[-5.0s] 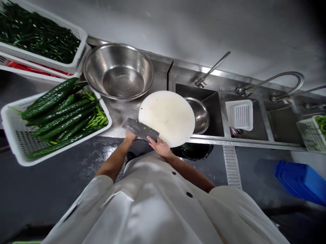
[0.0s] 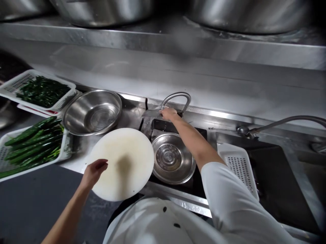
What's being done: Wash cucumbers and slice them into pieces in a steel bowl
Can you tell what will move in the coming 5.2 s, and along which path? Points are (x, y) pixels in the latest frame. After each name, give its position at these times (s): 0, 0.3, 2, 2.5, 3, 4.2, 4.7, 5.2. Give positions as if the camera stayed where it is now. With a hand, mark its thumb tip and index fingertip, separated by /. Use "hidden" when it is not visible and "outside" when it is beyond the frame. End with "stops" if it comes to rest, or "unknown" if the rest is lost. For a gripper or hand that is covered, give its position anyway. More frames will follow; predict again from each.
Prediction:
steel cleaver: (155, 114) (159, 118) (225, 206) (224, 210) (229, 232) (136, 161) (135, 159) (138, 157)
faucet lever: (183, 120) (183, 120) (183, 120) (183, 120) (186, 113) (182, 122) stops
left hand: (108, 165)/(108, 162) (105, 179)/(103, 177) (161, 104)/(162, 104) (182, 113)/(179, 113) (193, 126)/(192, 126) (55, 165)/(52, 167) (60, 147)/(64, 140) (38, 146)/(42, 140)
right hand: (162, 118)/(160, 115) (160, 116)/(160, 116) (226, 219)/(223, 226) (225, 223)/(222, 229) outside (137, 176)/(139, 172) stops

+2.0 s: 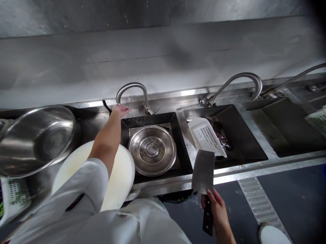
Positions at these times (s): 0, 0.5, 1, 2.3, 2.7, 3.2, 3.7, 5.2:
steel cleaver: (204, 178) (204, 180) (212, 198) (114, 174) (113, 172) (114, 169) (130, 181) (130, 186)
faucet lever: (151, 112) (151, 112) (150, 105) (151, 114) stops
green cucumber: hidden hidden hidden hidden hidden hidden (60, 194) (73, 205)
green cucumber: hidden hidden hidden hidden hidden hidden (76, 175) (87, 170)
green cucumber: hidden hidden hidden hidden hidden hidden (86, 163) (93, 159)
left hand: (122, 104)/(124, 103) (147, 106)/(145, 107) (161, 115)/(160, 115) (8, 229)/(5, 233) (5, 204)/(8, 192) outside (107, 172)/(114, 167) (107, 195)/(110, 185)
right hand: (206, 189)/(207, 195) (206, 193)/(206, 198) (211, 210)/(210, 215) (120, 190)/(122, 184) (119, 188)/(122, 181) (117, 189)/(121, 183) (129, 200)/(137, 197) (136, 218)/(139, 212)

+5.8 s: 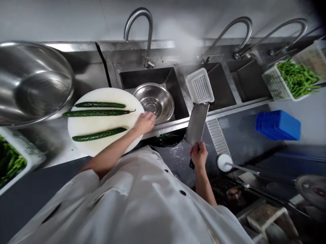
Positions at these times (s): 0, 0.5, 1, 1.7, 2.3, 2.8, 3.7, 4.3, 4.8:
steel cleaver: (197, 126) (146, 125) (130, 122) (204, 135) (151, 119) (126, 115) (127, 111) (118, 113) (175, 114)
green cucumber: (98, 113) (100, 124) (95, 126) (98, 127) stops
green cucumber: (100, 104) (100, 104) (100, 104) (100, 104) (103, 117) (101, 120) (95, 115) (90, 116) (87, 111)
left hand: (152, 123)/(154, 119) (119, 126)/(120, 121) (120, 126)/(122, 122) (175, 136)/(177, 132) (113, 116)/(115, 112) (115, 119)/(117, 118) (86, 113)/(79, 114) (102, 118)/(103, 113) (134, 115)/(137, 112)
right hand: (195, 143)/(194, 147) (160, 140)/(159, 139) (146, 132)/(145, 130) (199, 152)/(196, 153) (164, 133)/(164, 133) (143, 123)/(142, 122) (144, 119)/(144, 117) (136, 119)/(135, 117) (179, 131)/(178, 133)

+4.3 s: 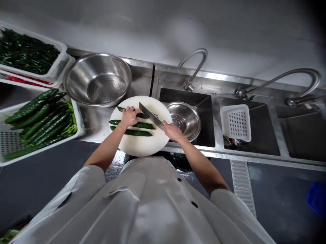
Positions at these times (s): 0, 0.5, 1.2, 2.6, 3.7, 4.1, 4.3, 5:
steel cleaver: (152, 117) (204, 137) hidden (209, 156) (156, 138) (150, 137) (148, 137) (136, 136)
green cucumber: (133, 132) (133, 132) (133, 132) (133, 132) (136, 133) (133, 133) (131, 133) (122, 131)
left hand: (138, 116)/(140, 113) (163, 124)/(166, 122) (190, 163)/(192, 161) (169, 139)/(169, 140) (143, 136)/(147, 135) (139, 137)/(143, 135) (135, 136)/(138, 135) (126, 132)/(127, 131)
right hand: (165, 127)/(164, 126) (203, 155)/(201, 157) unknown

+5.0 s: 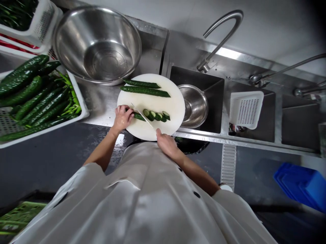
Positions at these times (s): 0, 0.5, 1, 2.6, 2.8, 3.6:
steel cleaver: (146, 119) (153, 122) (145, 118) (222, 137) (191, 136) (165, 110)
green cucumber: (133, 114) (142, 118) (138, 118) hidden hidden hidden
green cucumber: (146, 91) (146, 91) (146, 91) (147, 89) (143, 89) (140, 117)
left hand: (135, 115)/(136, 113) (142, 119)/(144, 119) (138, 118)/(141, 119) (168, 100)/(169, 96) (159, 95)/(160, 90) (150, 120)/(153, 118)
right hand: (160, 135)/(158, 133) (166, 139)/(165, 138) (159, 134)/(158, 132) (221, 157)/(217, 161) (203, 153)/(202, 157) (181, 120)/(180, 119)

